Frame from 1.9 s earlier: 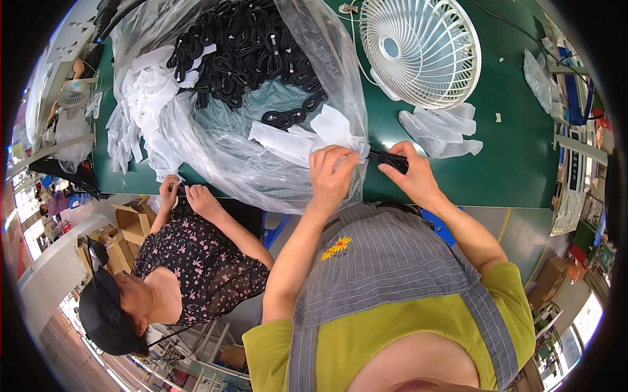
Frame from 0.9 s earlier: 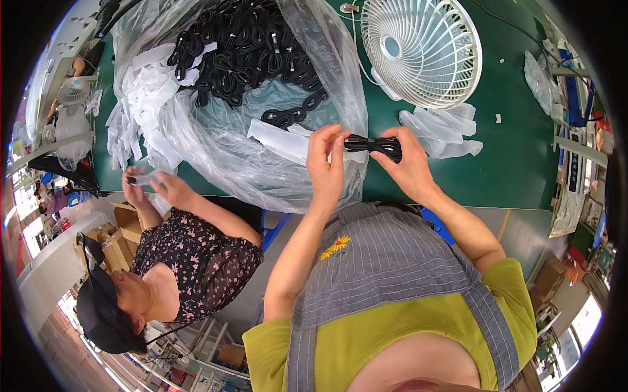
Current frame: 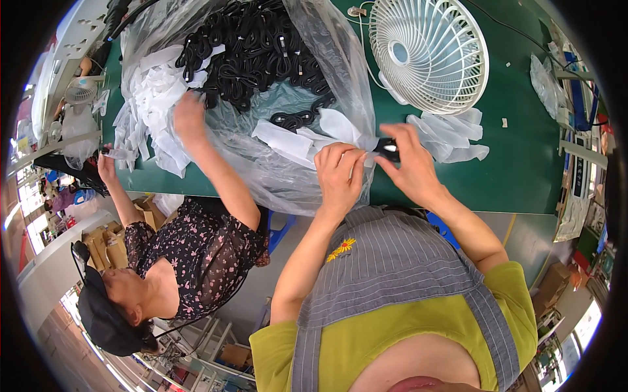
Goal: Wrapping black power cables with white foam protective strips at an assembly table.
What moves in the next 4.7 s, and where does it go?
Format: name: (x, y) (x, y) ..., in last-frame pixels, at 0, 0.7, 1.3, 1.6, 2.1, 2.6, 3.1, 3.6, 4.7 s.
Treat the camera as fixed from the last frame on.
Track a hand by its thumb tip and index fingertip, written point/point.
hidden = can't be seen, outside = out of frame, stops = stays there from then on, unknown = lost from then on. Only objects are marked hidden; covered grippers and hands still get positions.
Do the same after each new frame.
coiled black cable: (383, 148) (370, 148) (400, 153) hidden hidden hidden hidden hidden hidden
white protective sleeve: (345, 130) (379, 158) (465, 105) (433, 144) (447, 139) stops
coiled black cable: (323, 103) (323, 103) (323, 103) (323, 103) (320, 105) (377, 155) (365, 161) (375, 145) hidden
white protective sleeve: hidden hidden hidden hidden (342, 150) (339, 147) (316, 153) (343, 138) (436, 133)
coiled black cable: (292, 120) (292, 120) (292, 120) (292, 120) (292, 120) (292, 120) (292, 120) (292, 120) (280, 113)
left hand: (362, 155)/(362, 152) (352, 137)/(358, 142) (395, 149)/(394, 146) (351, 115)/(355, 105) (324, 116)/(310, 111) (341, 157)/(337, 148) (339, 150)/(338, 147) (353, 146)/(353, 137) (300, 119)/(302, 108)
right hand: (378, 162)/(381, 134) (377, 159)/(376, 136) (404, 163)/(413, 159) (445, 166)/(448, 163) (441, 131)/(439, 119) (382, 168)/(383, 154) (375, 171)/(376, 155) (373, 156)/(374, 139) (451, 141)/(452, 129)

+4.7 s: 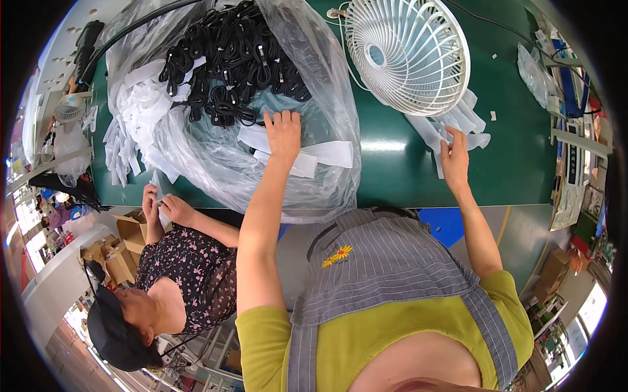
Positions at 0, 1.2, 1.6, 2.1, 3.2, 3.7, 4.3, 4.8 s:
coiled black cable: (269, 122) (377, 151) (366, 158) (369, 157) hidden hidden hidden hidden
white protective sleeve: (329, 154) (325, 151) (322, 141) (318, 149) (418, 131) (419, 136) stops
coiled black cable: hidden hidden hidden hidden (283, 99) (372, 186) (352, 161) (345, 164)
white protective sleeve: (294, 164) (294, 164) (294, 164) (294, 164) (294, 164) (294, 164) (282, 153) (281, 153)
left hand: (289, 125)/(291, 114) (348, 155)/(343, 153) (343, 149)/(340, 147) (347, 151)/(350, 136) (287, 111)/(282, 106) (365, 198)/(359, 185) (319, 156)/(311, 150) (311, 156)/(306, 153)
right hand: (442, 140)/(443, 128) (383, 161)/(384, 147) (375, 168)/(374, 154) (370, 165)/(367, 151) (414, 143)/(413, 128) (375, 184)/(371, 158) (355, 168)/(362, 165) (351, 172)/(353, 159)

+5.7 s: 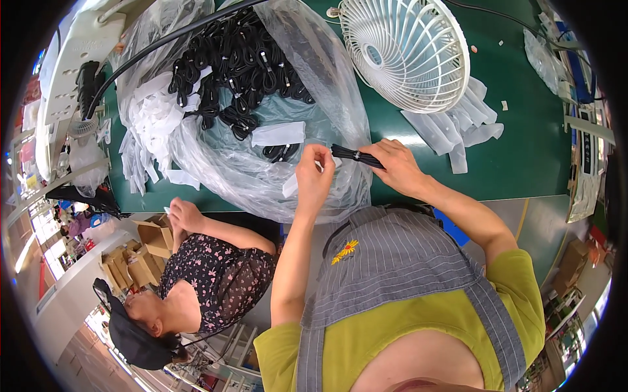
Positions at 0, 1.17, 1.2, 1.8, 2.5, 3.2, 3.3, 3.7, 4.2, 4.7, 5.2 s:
white protective sleeve: (297, 179) (301, 153) (300, 151) (302, 135) (339, 152) (377, 146) (411, 144) (408, 136) (428, 134) stops
white protective sleeve: (279, 134) (279, 134) (279, 134) (279, 134) (279, 134) (279, 134) (279, 134) (278, 122) (314, 170) (313, 173) (301, 166)
coiled black cable: (275, 151) (275, 151) (275, 151) (275, 151) (275, 151) (275, 151) (275, 151) (275, 151) (275, 151) (289, 121) (371, 143)
left hand: (329, 151)/(325, 151) (327, 148)/(326, 146) (327, 149)/(326, 146) (332, 151)/(327, 146) (351, 148)/(345, 142) (323, 126)/(315, 122) (293, 122)/(282, 114) (278, 123)/(269, 113) (322, 173)/(323, 165) (328, 166)/(328, 158) (340, 155)/(338, 147)
right hand: (369, 162)/(364, 150) (370, 158)/(359, 142) (370, 159)/(359, 143) (362, 153)/(360, 140) (375, 163)/(370, 123) (407, 137)/(406, 133) (416, 143)/(415, 141) (438, 127)/(435, 122) (357, 145)/(345, 140) (319, 126)/(315, 112) (388, 159)/(383, 138)

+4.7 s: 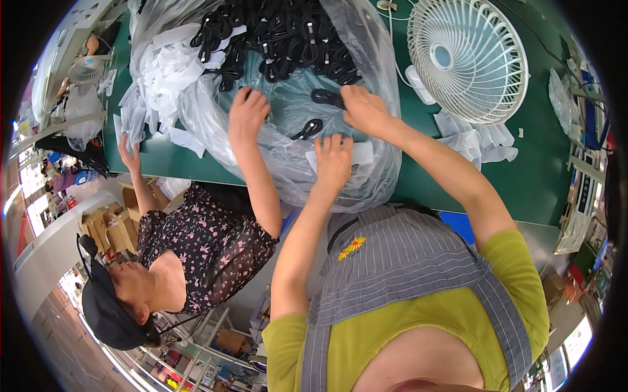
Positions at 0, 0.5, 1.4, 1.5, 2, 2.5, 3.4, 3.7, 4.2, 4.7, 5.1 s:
white protective sleeve: (343, 157) (325, 150) (322, 144) (333, 132) (378, 143) (421, 128) (452, 154) (451, 148) stops
coiled black cable: (330, 98) (412, 139) (390, 135) (392, 140) (403, 148) hidden hidden hidden hidden hidden hidden
coiled black cable: (309, 129) (309, 129) (309, 129) (309, 129) (309, 129) (309, 129) (309, 129) (309, 129) (312, 124) (315, 119) (406, 120)
white protective sleeve: hidden hidden hidden hidden hidden hidden hidden hidden (322, 152) (319, 166) (347, 139)
white protective sleeve: hidden hidden hidden hidden hidden hidden hidden hidden (295, 111) (340, 93) (340, 93)
left hand: (349, 154)/(351, 146) (361, 145)/(361, 137) (353, 141)/(352, 136) (358, 140)/(356, 136) (370, 137)/(373, 131) (415, 144)/(420, 137) (195, 73)/(189, 59) (181, 65)/(182, 58) (334, 143)/(336, 136) (330, 163)/(333, 152) (354, 143)/(357, 123)
right hand: (349, 111)/(347, 97) (413, 159)/(412, 138) (404, 149)/(393, 134) (405, 153)/(394, 139) (395, 158)/(387, 137) (412, 152)/(418, 126) (491, 155)/(492, 152) (482, 152)/(484, 144) (373, 137)/(365, 130) (330, 120)/(320, 110) (420, 135)/(423, 121)

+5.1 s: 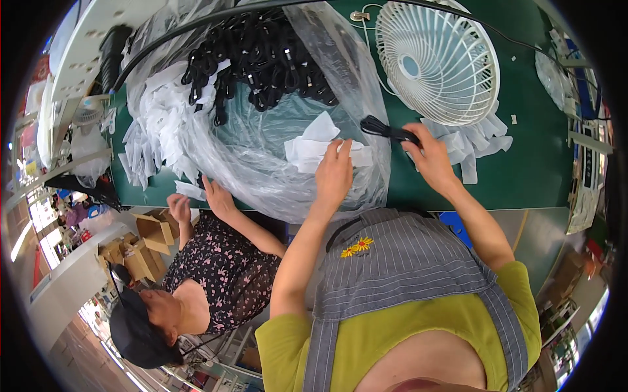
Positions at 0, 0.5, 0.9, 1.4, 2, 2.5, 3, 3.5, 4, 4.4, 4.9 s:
coiled black cable: (389, 131) (398, 153) (382, 163) (399, 160) hidden hidden hidden hidden hidden hidden hidden
white protective sleeve: (339, 157) (335, 158) (339, 152) (363, 152) (439, 136) (454, 137) stops
coiled black cable: hidden hidden hidden hidden (286, 86) (362, 125) (383, 149) (386, 149) (384, 159) (377, 165) (379, 162)
white protective sleeve: (306, 152) (306, 152) (306, 152) (306, 152) (306, 152) (306, 152) (335, 151) (332, 160) (319, 165) (322, 159) (328, 149)
left hand: (346, 159)/(346, 140) (357, 156)/(357, 150) (350, 156)/(350, 152) (368, 158)/(369, 153) (300, 82)/(284, 77) (366, 150)/(360, 145) (326, 138)/(320, 134) (351, 173)/(346, 169) (351, 160)/(348, 157) (350, 160)/(349, 157) (355, 157)/(354, 153)
right hand: (407, 143)/(407, 128) (413, 163)/(411, 146) (405, 168)/(396, 151) (397, 168)/(395, 145) (463, 145)/(463, 138) (370, 142)/(367, 132) (383, 164)/(386, 153) (393, 159)/(393, 146) (391, 166)/(389, 154) (390, 172)/(386, 158) (389, 171)/(386, 157)

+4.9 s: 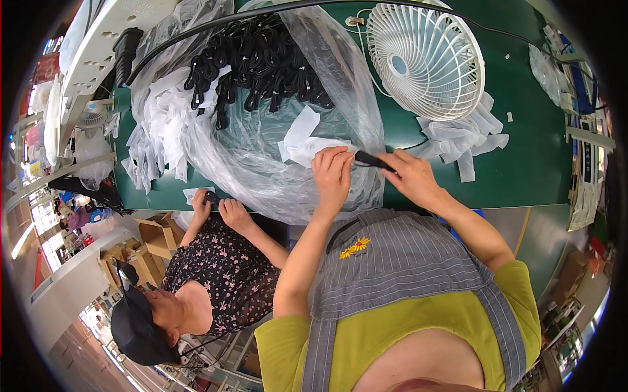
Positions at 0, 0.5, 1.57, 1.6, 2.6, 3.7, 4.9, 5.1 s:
white protective sleeve: (324, 149) (321, 140) (431, 135) (434, 133) (436, 144) (436, 144) hidden hidden
coiled black cable: hidden hidden (272, 94) (272, 94) (387, 140) (366, 156) hidden hidden
white protective sleeve: (324, 148) (324, 148) (324, 148) (324, 148) (324, 148) (312, 156) (420, 156) (441, 138)
white protective sleeve: (300, 128) (300, 128) (300, 128) (300, 128) (305, 141) (326, 128) stops
left hand: (351, 157)/(350, 153) (351, 150)/(350, 146) (289, 95)/(277, 87) (281, 93)/(269, 86) (296, 143)/(293, 138) (336, 159)/(335, 157) (329, 95)/(321, 86) (311, 78)/(297, 72)
right hand: (385, 170)/(381, 156) (376, 161)/(376, 153) (450, 140)/(452, 133) (458, 138)/(460, 132) (391, 153)/(389, 148) (377, 166)/(375, 154) (434, 147)/(435, 143) (468, 140)/(474, 129)

